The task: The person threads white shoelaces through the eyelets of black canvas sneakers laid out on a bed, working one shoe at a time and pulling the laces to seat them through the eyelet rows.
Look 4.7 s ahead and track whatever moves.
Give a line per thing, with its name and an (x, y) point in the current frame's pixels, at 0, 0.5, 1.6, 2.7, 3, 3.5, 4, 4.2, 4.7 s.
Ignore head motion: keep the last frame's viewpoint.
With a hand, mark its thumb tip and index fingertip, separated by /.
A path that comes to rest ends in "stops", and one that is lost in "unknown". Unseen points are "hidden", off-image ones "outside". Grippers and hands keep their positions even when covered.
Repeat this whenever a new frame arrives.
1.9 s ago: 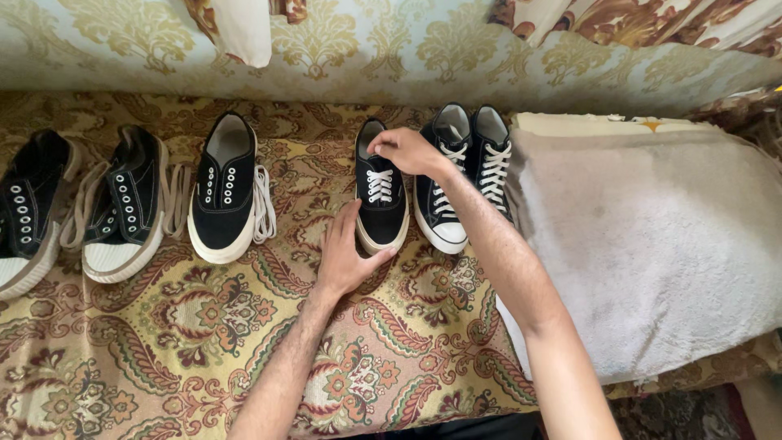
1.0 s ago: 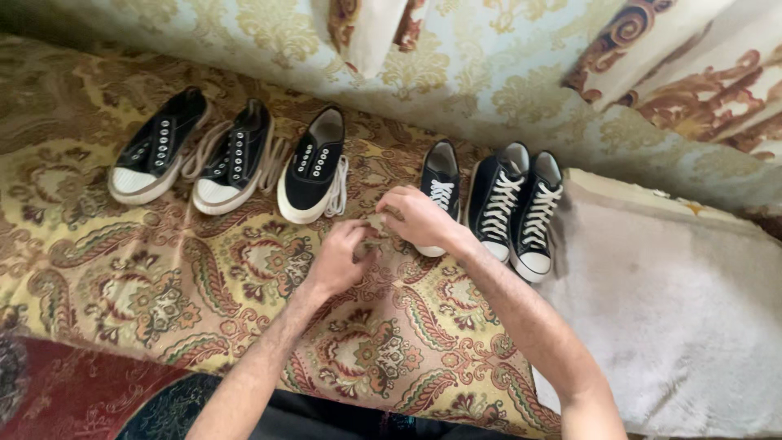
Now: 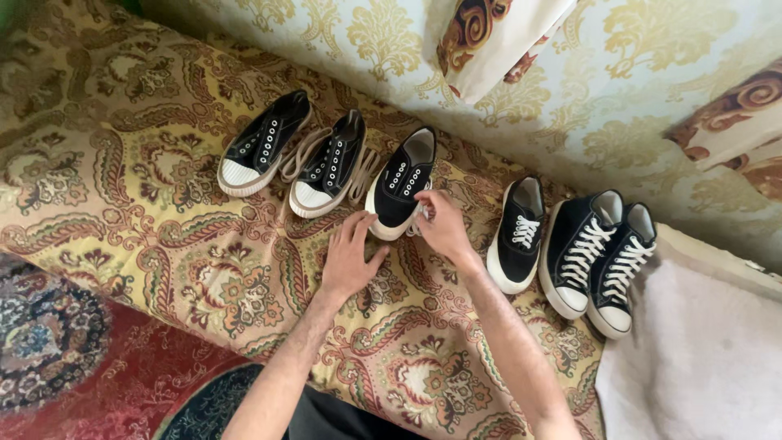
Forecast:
white shoelace: (420, 210) (421, 213) (384, 254) (384, 243) (365, 238) (378, 227) (375, 227) (384, 242) (378, 263)
left hand: (385, 250)/(372, 215) (384, 258)/(371, 220) (390, 282)/(393, 267) (378, 257)/(379, 252) (366, 238)/(371, 233) (385, 224)/(387, 215) (331, 219)/(329, 215) (309, 219)/(307, 216) (351, 246)/(349, 220)
right hand: (419, 215)/(418, 196) (403, 237)/(419, 205) (413, 261)/(410, 248) (449, 241)/(448, 231) (430, 247)/(426, 231) (387, 284)/(376, 275) (460, 253)/(455, 255) (490, 249)/(484, 255) (463, 252)/(451, 253)

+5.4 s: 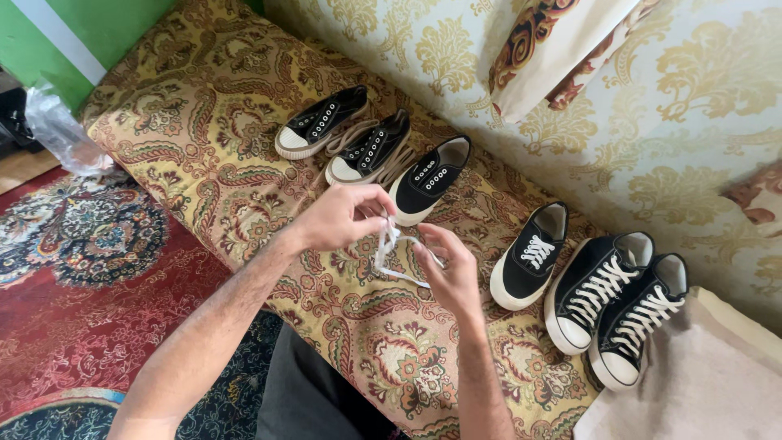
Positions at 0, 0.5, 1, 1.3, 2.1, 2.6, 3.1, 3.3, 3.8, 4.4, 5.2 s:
white shoelace: (389, 248) (392, 255) (408, 256) (409, 253) (409, 250) (409, 250) (406, 247) (406, 247) (403, 245) (404, 245) (406, 236)
left hand: (384, 226)/(391, 217) (380, 225)/(382, 220) (364, 243)/(358, 239) (438, 225)/(444, 197) (429, 173)/(434, 171) (433, 178)/(441, 172) (434, 187)/(435, 177) (435, 189)/(434, 178) (429, 188)/(435, 186) (430, 186)/(433, 181) (427, 150)/(427, 148)
right hand: (417, 249)/(422, 229) (433, 244)/(429, 235) (501, 214)/(489, 212) (481, 193)/(471, 190) (460, 167)/(456, 168) (447, 188)/(448, 191) (443, 190)/(446, 193) (440, 189)/(445, 194) (439, 188)/(443, 191) stops

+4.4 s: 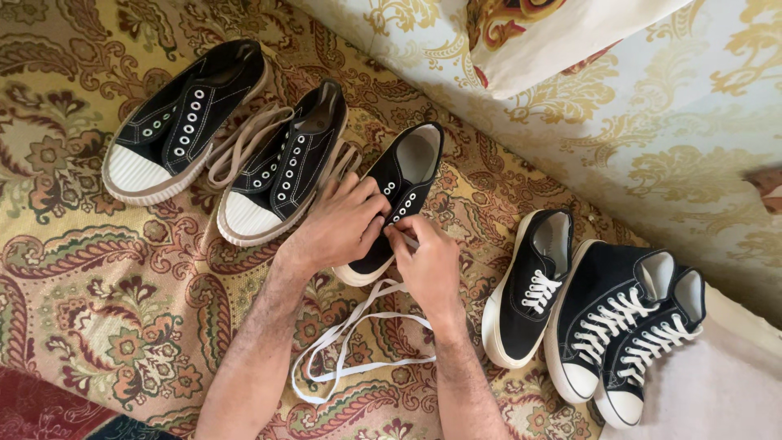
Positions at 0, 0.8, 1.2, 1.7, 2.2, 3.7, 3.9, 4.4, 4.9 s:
left hand: (377, 222)/(380, 213) (367, 178)/(367, 174) (390, 209)/(391, 202) (384, 221)/(379, 184) (392, 222)/(407, 178) (378, 198)/(366, 176) (378, 198)/(368, 177) (370, 223)/(365, 212) (356, 189)/(353, 184)
right hand: (389, 230)/(400, 227) (390, 229)/(399, 226) (396, 225)/(401, 214) (410, 220)/(408, 211) (410, 221)/(407, 212) (388, 221)/(386, 211) (388, 221)/(385, 210) (387, 223)/(389, 215) (394, 216)/(395, 205)

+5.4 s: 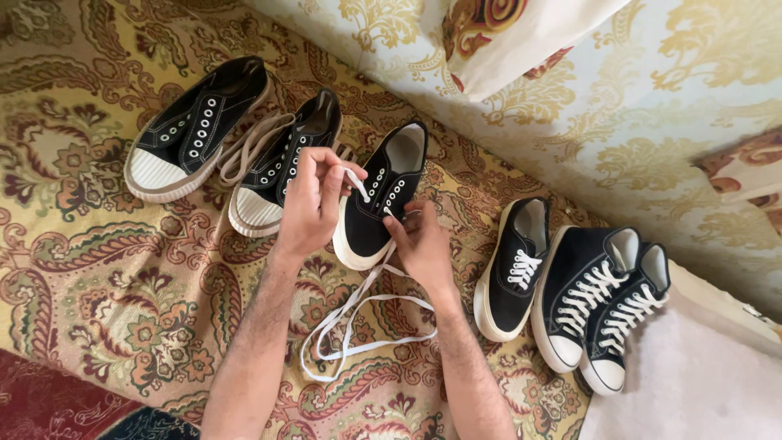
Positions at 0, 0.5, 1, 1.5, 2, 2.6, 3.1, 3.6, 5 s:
white shoelace: (359, 312) (367, 316) (386, 322) (437, 307) (480, 287) (534, 283) (631, 313) (757, 299) hidden
black low-top sneaker with cream sole: (380, 196) (382, 229) stops
left hand: (339, 165)/(338, 166) (355, 173)/(350, 169) (343, 168)/(337, 165) (350, 158)/(342, 152) (368, 141)/(352, 135) (480, 84)/(438, 67) unknown
right hand: (389, 219)/(408, 209) (409, 234)/(399, 234) (403, 240)/(397, 246) (447, 251)/(445, 233) (501, 234)/(492, 205) (586, 212)/(570, 169) outside unknown

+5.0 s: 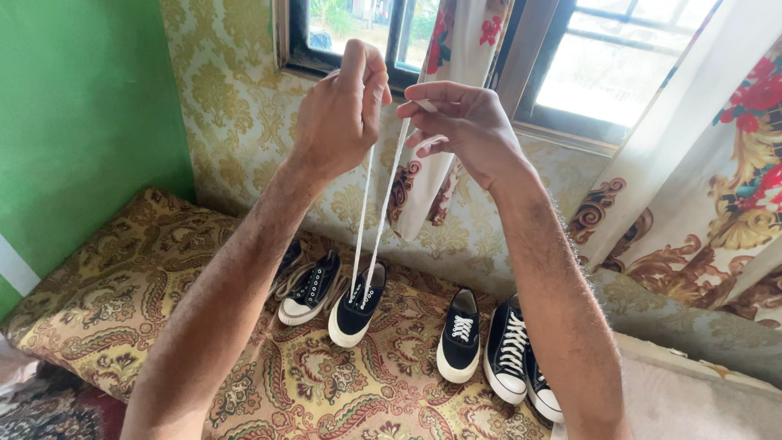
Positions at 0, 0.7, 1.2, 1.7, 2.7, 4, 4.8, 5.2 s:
white shoelace: (384, 196) (384, 201) (383, 199) (389, 268) (377, 366) (372, 377) (369, 371) (368, 371)
left hand: (379, 76)/(374, 69) (372, 58)/(368, 56) (378, 75)/(373, 68) (395, 168)/(394, 163) (370, 349)/(370, 345) (366, 319)/(357, 304) stops
right hand: (416, 115)/(409, 92) (411, 99)/(402, 106) (404, 103)/(399, 108) (401, 181)/(398, 182) (379, 313)/(378, 316) (370, 315)/(371, 317) (373, 320)/(373, 320) (370, 322)/(371, 321)

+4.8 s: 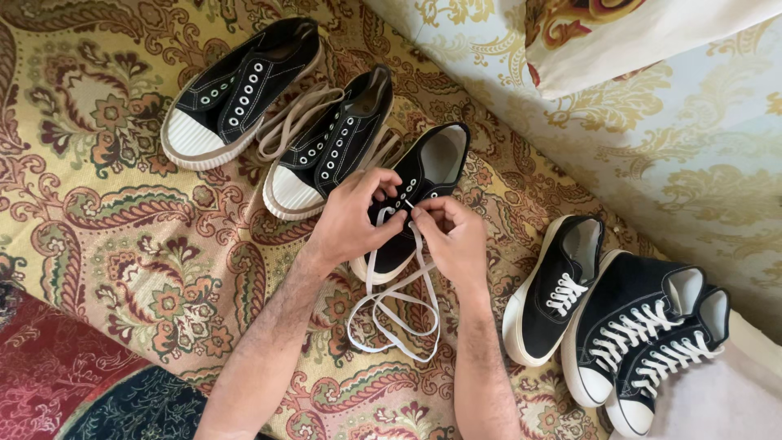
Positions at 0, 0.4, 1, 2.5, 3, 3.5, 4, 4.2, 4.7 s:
white shoelace: (395, 299) (394, 302) (394, 308) (393, 268) (396, 271) (394, 271) (390, 285) stops
left hand: (402, 213)/(395, 181) (400, 212)/(395, 183) (396, 203)/(395, 186) (297, 147)/(301, 143) (384, 206)/(374, 187) (364, 178)/(359, 193) (365, 185)/(354, 203) (391, 213)/(364, 203) (378, 201)/(364, 200)
right hand: (418, 212)/(418, 209) (414, 216)/(416, 213) (409, 212)/(411, 204) (439, 239)/(430, 245) (456, 249)/(449, 252) (463, 236)/(450, 238) (432, 224)/(419, 224) (427, 225)/(416, 225) (440, 229)/(430, 234)

